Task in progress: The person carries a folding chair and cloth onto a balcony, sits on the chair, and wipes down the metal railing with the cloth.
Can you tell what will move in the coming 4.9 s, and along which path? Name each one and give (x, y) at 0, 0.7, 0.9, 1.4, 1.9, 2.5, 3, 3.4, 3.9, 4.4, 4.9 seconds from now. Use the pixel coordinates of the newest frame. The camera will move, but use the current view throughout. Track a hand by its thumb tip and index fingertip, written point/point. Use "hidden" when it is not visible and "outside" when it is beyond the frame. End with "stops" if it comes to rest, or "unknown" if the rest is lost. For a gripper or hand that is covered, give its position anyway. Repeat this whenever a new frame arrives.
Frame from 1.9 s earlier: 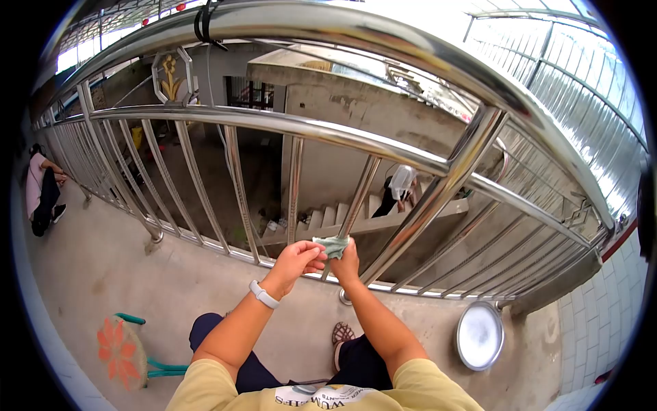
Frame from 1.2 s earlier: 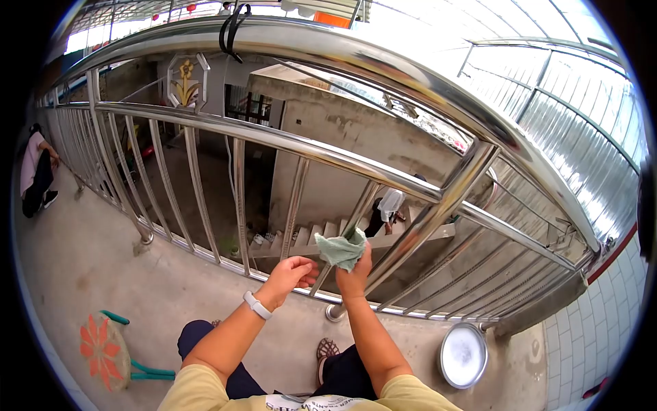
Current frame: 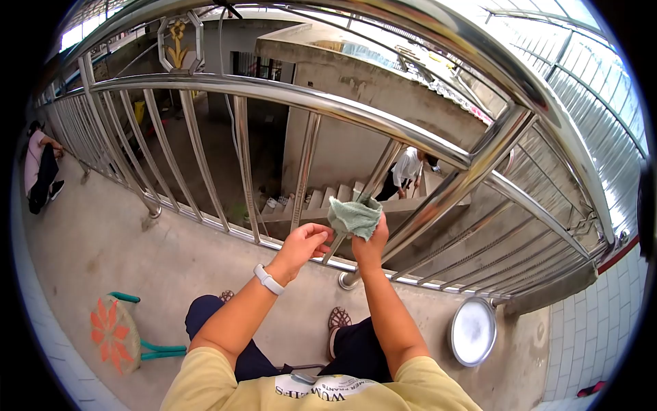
light green cloth: (355, 217) (342, 227) (341, 237) (338, 233) (325, 259) (307, 246) (314, 249) (312, 232) (315, 222) (292, 202) (321, 151)
left hand: (326, 231)/(330, 230) (329, 232)/(333, 228) (329, 232)/(328, 221) (339, 240)/(335, 213) (330, 244)/(330, 230) (293, 226)/(288, 218) (309, 252)/(311, 250) (312, 236)/(318, 229) (307, 216)/(313, 202) (300, 204)/(293, 184) (334, 118)/(328, 118)
right hand: (352, 218)/(366, 202) (343, 227)/(349, 215) (347, 235)/(348, 224) (331, 235)/(329, 226) (331, 255)/(332, 242) (320, 232)/(321, 227) (321, 245)/(325, 233) (320, 256)/(323, 234) (330, 250)/(338, 227) (333, 255)/(335, 238) (326, 268)/(323, 261)

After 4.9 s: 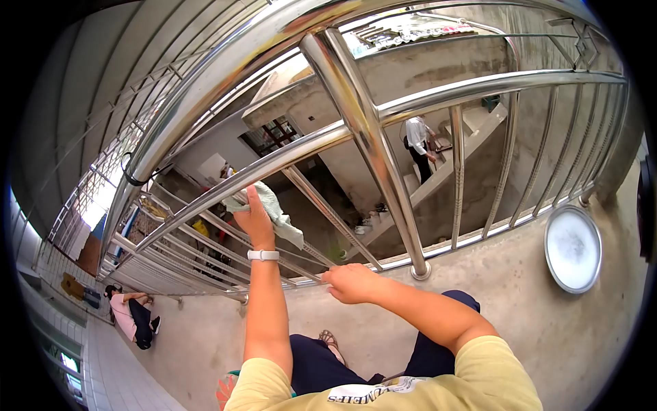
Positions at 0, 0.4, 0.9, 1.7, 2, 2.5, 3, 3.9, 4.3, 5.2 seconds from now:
light green cloth: (265, 209) (282, 220) (294, 230) (303, 238) (304, 239) (310, 242) (315, 246) (318, 264) (308, 253) (293, 238)
left hand: (252, 184)/(255, 183) (271, 200)/(271, 198) (287, 211)/(286, 209) (296, 219)/(296, 219) (298, 220)/(297, 220) (302, 226)/(302, 226) (310, 232)/(310, 231) (320, 250)/(319, 248) (315, 249)/(316, 245) (298, 236)/(291, 230)
right hand: (333, 286)/(331, 281) (344, 290)/(343, 284) (352, 296)/(352, 287) (357, 298)/(363, 290) (357, 297)/(362, 289) (357, 298)/(362, 290) (356, 298)/(362, 290) (345, 307)/(351, 299) (355, 302)/(358, 294) (353, 305)/(356, 298)

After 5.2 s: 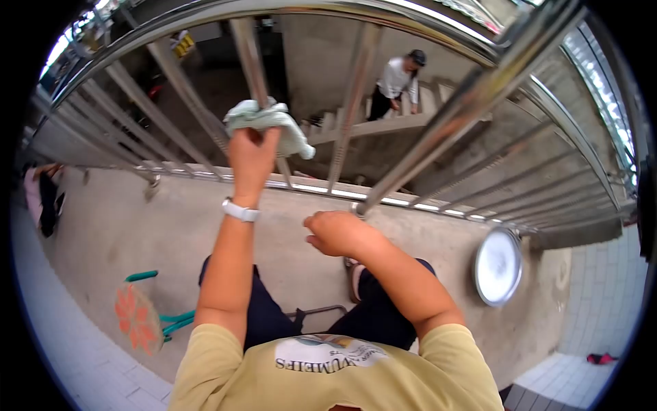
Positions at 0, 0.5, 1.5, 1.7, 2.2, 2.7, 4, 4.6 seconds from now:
light green cloth: (267, 123) (269, 126) (271, 123) (270, 122) (270, 135) (264, 123) (276, 150) (264, 116)
left hand: (276, 123)/(266, 111) (283, 124)/(270, 116) (287, 124)/(280, 110) (286, 121)/(279, 107) (286, 130)/(280, 121) (283, 120)/(278, 108) (291, 150)/(284, 147) (279, 113)/(279, 106)
right hand: (313, 238)/(316, 227) (319, 239)/(324, 231) (296, 243)/(297, 228) (299, 247)/(301, 234) (308, 245)/(309, 230) (309, 244)/(308, 229) (310, 245)/(313, 234) (317, 243)/(322, 234)

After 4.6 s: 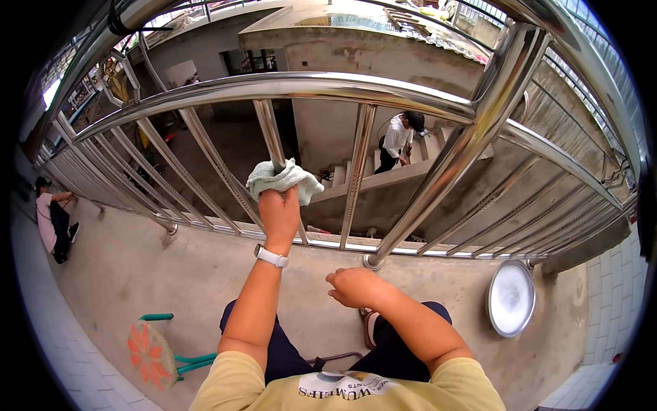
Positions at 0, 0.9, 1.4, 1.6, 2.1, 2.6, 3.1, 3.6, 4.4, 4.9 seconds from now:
light green cloth: (282, 180) (294, 216) (284, 181) (287, 183) (286, 204) (324, 232) (371, 190) (347, 193) (336, 219) (354, 164)
left hand: (295, 177)/(294, 171) (304, 218)/(300, 218) (294, 181)/(292, 171) (297, 184)/(294, 175) (297, 206)/(296, 205) (334, 243)/(325, 236) (287, 196)/(268, 176) (299, 201)/(284, 180) (305, 202)/(284, 180) (308, 205)/(282, 180)
right hand: (332, 292)/(337, 284) (325, 292)/(330, 283) (328, 290)/(333, 281) (330, 290)/(335, 282) (325, 270)/(323, 259) (333, 243)/(336, 218) (371, 201)/(389, 182) (344, 196)/(359, 173) (339, 221)/(349, 205) (355, 176)/(378, 149)

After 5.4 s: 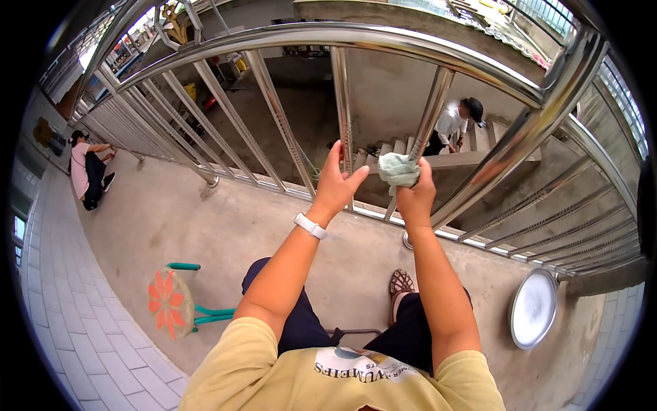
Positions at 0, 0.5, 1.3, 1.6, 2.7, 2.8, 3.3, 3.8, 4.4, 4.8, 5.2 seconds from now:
light green cloth: (398, 170) (391, 190) (429, 87) (409, 142) (389, 214) (392, 211) (542, 182) (521, 178) (474, 192) (452, 214) (458, 206)
left hand: (366, 167)/(342, 140) (366, 166)/(340, 139) (369, 167)/(338, 137) (369, 167)/(338, 137) (366, 161)/(340, 137) (361, 157)/(340, 138) (354, 154)/(346, 144) stops
right hand: (399, 173)/(411, 154) (392, 187)/(400, 176) (433, 90)/(445, 74) (411, 131)/(417, 119) (392, 213)/(397, 211) (394, 206)/(401, 204) (546, 181)/(557, 178) (537, 178)/(542, 158) (455, 190)/(472, 179) (432, 211)/(447, 205) (440, 199)/(457, 192)

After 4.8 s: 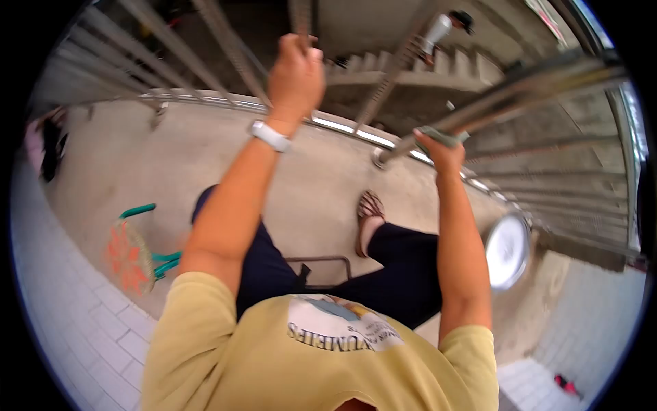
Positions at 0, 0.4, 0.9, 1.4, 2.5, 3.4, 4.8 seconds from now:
light green cloth: (439, 139) (449, 132) (504, 117) (493, 118) (510, 141) (382, 155) (480, 117)
left hand: (316, 46)/(308, 38) (314, 48)/(298, 38) (312, 52)/(296, 37) (321, 61)/(296, 36) (341, 160)/(342, 155) (378, 158)/(393, 149) (356, 179)/(353, 171)
right hand: (416, 132)/(433, 128) (427, 119)/(449, 114) (484, 88)/(509, 90) (468, 86)/(504, 92) (474, 104)/(491, 96) (391, 180)/(353, 124) (461, 88)/(489, 96)

